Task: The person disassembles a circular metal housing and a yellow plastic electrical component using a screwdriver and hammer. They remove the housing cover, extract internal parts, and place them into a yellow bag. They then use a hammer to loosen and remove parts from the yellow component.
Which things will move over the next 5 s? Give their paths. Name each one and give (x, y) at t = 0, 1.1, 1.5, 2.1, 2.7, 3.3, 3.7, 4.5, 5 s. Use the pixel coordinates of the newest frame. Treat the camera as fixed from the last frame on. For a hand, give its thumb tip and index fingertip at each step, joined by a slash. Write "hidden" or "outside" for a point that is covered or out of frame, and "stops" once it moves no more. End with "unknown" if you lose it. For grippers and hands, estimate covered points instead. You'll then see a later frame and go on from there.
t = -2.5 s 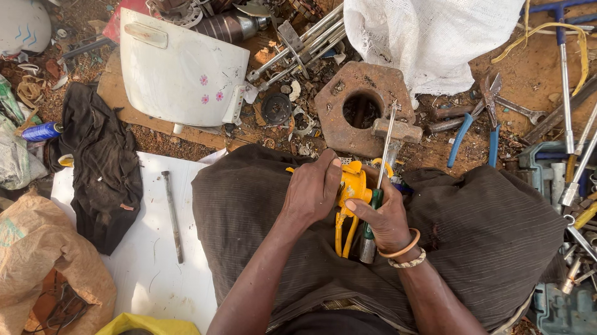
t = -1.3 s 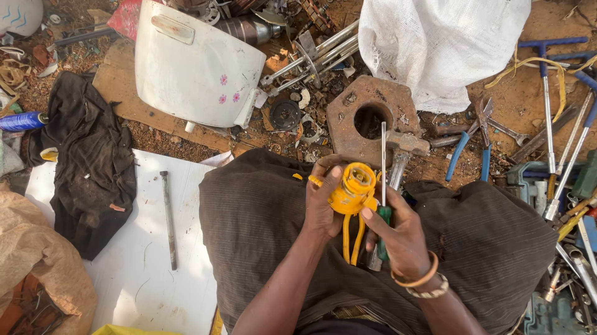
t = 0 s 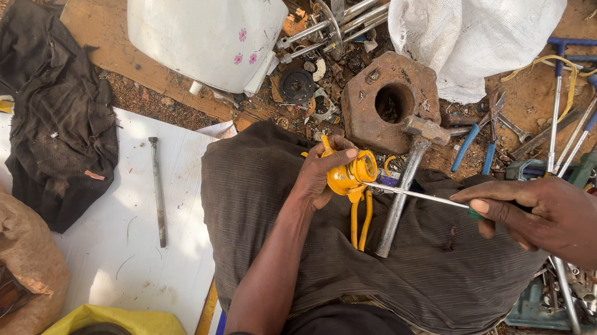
yellow regulator body: (343, 177) (344, 169) (343, 169) (321, 148) (319, 147) (281, 155) (222, 145) (254, 140) (258, 123)
green-handled screwdriver: (452, 203) (453, 197) (442, 198) (357, 198) (348, 195) (375, 192) hidden hidden (355, 153)
yellow plastic ring collar: (366, 166) (367, 155) (361, 155) (333, 130) (324, 126) (256, 95) (256, 95) (353, 153) (379, 215)
metal coil spring: hidden hidden hidden hidden hidden (284, 133) (216, 128) (256, 122) hidden
left hand: (352, 152)/(350, 147) (350, 148)/(353, 138) (350, 148)/(349, 141) (315, 130)/(311, 121) (318, 136)/(310, 124) (249, 141)/(266, 125) (185, 141)/(202, 121) (223, 123)/(244, 106) (228, 116)/(250, 106)
right hand: (482, 207)/(468, 200) (480, 200)/(467, 195) (457, 197)/(444, 193) (370, 215)/(363, 197) (359, 201)/(351, 186) (373, 208)/(376, 196) (297, 138)/(287, 126) (359, 160)/(343, 134) (378, 213)/(361, 192)

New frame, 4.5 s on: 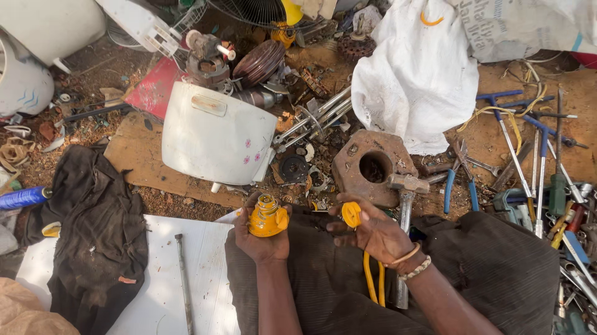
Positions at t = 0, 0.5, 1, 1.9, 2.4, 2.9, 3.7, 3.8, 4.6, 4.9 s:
yellow regulator body: (268, 220) (268, 205) (256, 208) (250, 204) (264, 203) (272, 205) (284, 213) (288, 214) (297, 193) (287, 193)
yellow plastic ring collar: (352, 214) (389, 264) (457, 260) (484, 246) (455, 232) (408, 235) hidden hidden (450, 209) (423, 240)
curved yellow plastic strip: (430, 22) (430, 22) (430, 22) (430, 22) (430, 22) (430, 22) (430, 22) (426, 22) (442, 190) (409, 237)
metal coil spring: (267, 205) hidden hidden hidden hidden hidden (292, 203) (295, 204) hidden hidden
left hand: (240, 211)/(255, 194) (243, 204)/(260, 192) (232, 205)/(253, 193) (229, 202)/(246, 193) (239, 200)/(257, 190) (245, 203)/(264, 188) (258, 204)/(276, 194) (260, 204)/(278, 195) (276, 186)/(290, 178) (262, 189)/(279, 180)
right hand: (359, 219)/(341, 200) (389, 263)/(369, 247) (470, 273)/(436, 236) (499, 240)/(456, 234) (447, 248)/(448, 215) (426, 229)/(394, 226) (427, 35)/(435, 9) (428, 32)/(436, 3) (464, 174)/(439, 172) (434, 219)/(414, 219)

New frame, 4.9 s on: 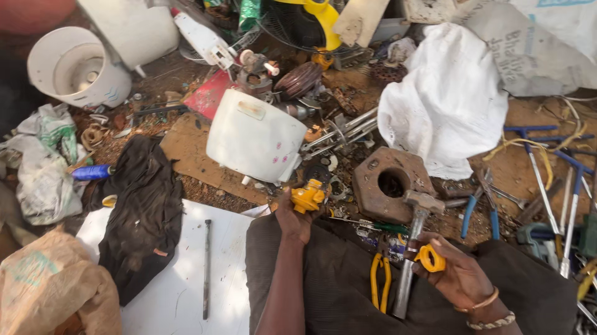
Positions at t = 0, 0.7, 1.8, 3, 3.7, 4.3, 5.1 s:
yellow regulator body: (307, 197) (340, 225) (351, 242) (354, 199) (355, 200) (354, 199) (333, 187)
metal-handled hammer: (413, 237) (413, 237) (413, 237) (411, 241) (392, 229) (410, 234) (418, 247)
metal coil spring: hidden hidden (360, 250) hidden hidden hidden (342, 182)
left hand: (285, 190)/(301, 184) (326, 225)/(332, 204) (358, 234)/(354, 218) (360, 214)/(350, 179) (355, 215)/(349, 181) (355, 213)/(345, 181) (345, 197)/(326, 172)
right hand: (446, 241)/(427, 238) outside (368, 256)/(358, 245) (400, 241)/(410, 236) (391, 242)/(404, 222) (411, 252)/(414, 235) (378, 200)/(377, 191)

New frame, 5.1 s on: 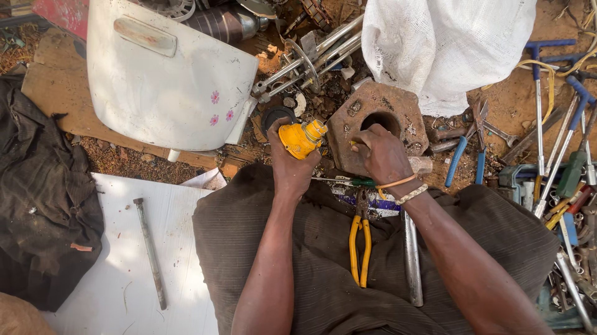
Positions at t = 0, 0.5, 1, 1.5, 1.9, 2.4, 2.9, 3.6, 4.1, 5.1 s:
yellow regulator body: (301, 139) (308, 135) (307, 132) (264, 130) (269, 127) (271, 126) (267, 123) (271, 122) (270, 124) (285, 139)
small yellow plastic fragments: (354, 145) (381, 136) hidden hidden hidden hidden hidden hidden (365, 201) (386, 231)
metal coil spring: (313, 131) (319, 128) (318, 126) (275, 119) (278, 117) (280, 116) (276, 112) (279, 112) (281, 114) (294, 134)
left hand: (318, 152)/(291, 119) (322, 149)/(297, 116) (320, 147)/(293, 113) (290, 139)/(249, 112) (292, 138)/(251, 109) (294, 137)/(254, 108) (289, 134)/(247, 105) (293, 134)/(249, 105) (294, 135)/(253, 106) (300, 154)/(273, 124)
right hand: (356, 149)/(355, 137) (380, 135)/(377, 131) (359, 149)/(363, 144) (345, 195)/(354, 197) (341, 191)/(347, 182) (342, 194)/(341, 184) (328, 151)/(333, 147) (329, 160)/(330, 158) (373, 182)/(357, 186) (404, 235)/(379, 208)

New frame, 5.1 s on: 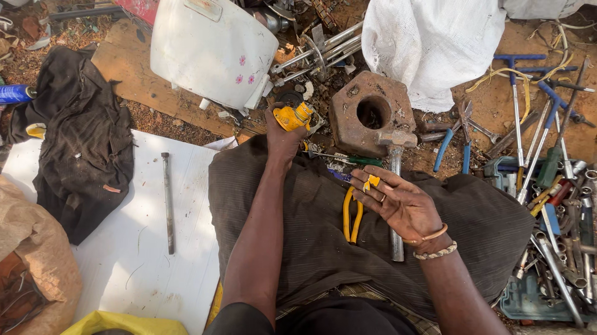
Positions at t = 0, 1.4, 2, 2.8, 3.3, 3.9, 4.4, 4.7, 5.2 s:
yellow regulator body: (293, 116) (334, 133) (340, 142) (334, 156) (333, 147) (332, 143) (322, 137) (319, 136) (328, 128)
metal coil spring: (301, 113) (352, 141) (355, 158) (354, 174) (353, 183) (356, 181) (351, 168) (351, 167) (356, 174)
left hand: (305, 130)/(284, 104) (340, 154)/(334, 104) (340, 142)/(341, 120) (336, 141)/(329, 135) (345, 154)/(337, 116) (338, 161)/(334, 116) (332, 144)/(315, 108) (331, 144)/(314, 109) (337, 150)/(327, 107)
right hand: (387, 186)/(368, 168) (383, 148)/(384, 137) (346, 159)/(355, 137) (344, 166)/(348, 151) (351, 158)/(343, 154) (357, 154)/(348, 143) (345, 147)/(343, 136) (345, 145)/(342, 135) (360, 147)/(353, 135)

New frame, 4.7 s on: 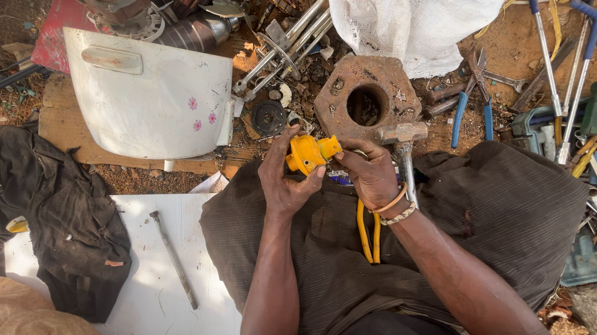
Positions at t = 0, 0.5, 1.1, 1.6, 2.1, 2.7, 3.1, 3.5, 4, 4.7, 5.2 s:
yellow regulator body: (311, 154) (319, 146) (313, 131) (319, 140) (316, 127) (309, 125) (325, 130) (290, 129) (287, 116) (305, 144) (379, 182)
metal coil spring: (357, 156) (364, 161) (392, 164) (385, 162) (362, 162) (271, 228) (215, 269) (172, 300) (172, 300) (172, 300) (187, 299)
thin brass ring: hidden hidden hidden hidden hidden hidden hidden (329, 126) (346, 134) (253, 295) outside
left hand: (327, 165)/(297, 127) (336, 164)/(311, 126) (326, 141)/(300, 107) (316, 136)/(303, 117) (317, 125)/(292, 113) (321, 133)/(292, 108) (335, 134)/(303, 105) (276, 126)/(273, 114) (261, 116)/(273, 107) (307, 168)/(289, 126) (191, 302)/(177, 301)
right hand: (343, 154)/(337, 140) (361, 148)/(351, 134) (401, 146)/(384, 142) (401, 148)/(372, 146) (344, 200)/(319, 192) (425, 224)/(413, 210) (406, 224)/(395, 211) (358, 162)/(364, 138) (351, 133)/(353, 122) (322, 210)/(320, 163) (389, 163)/(368, 169)

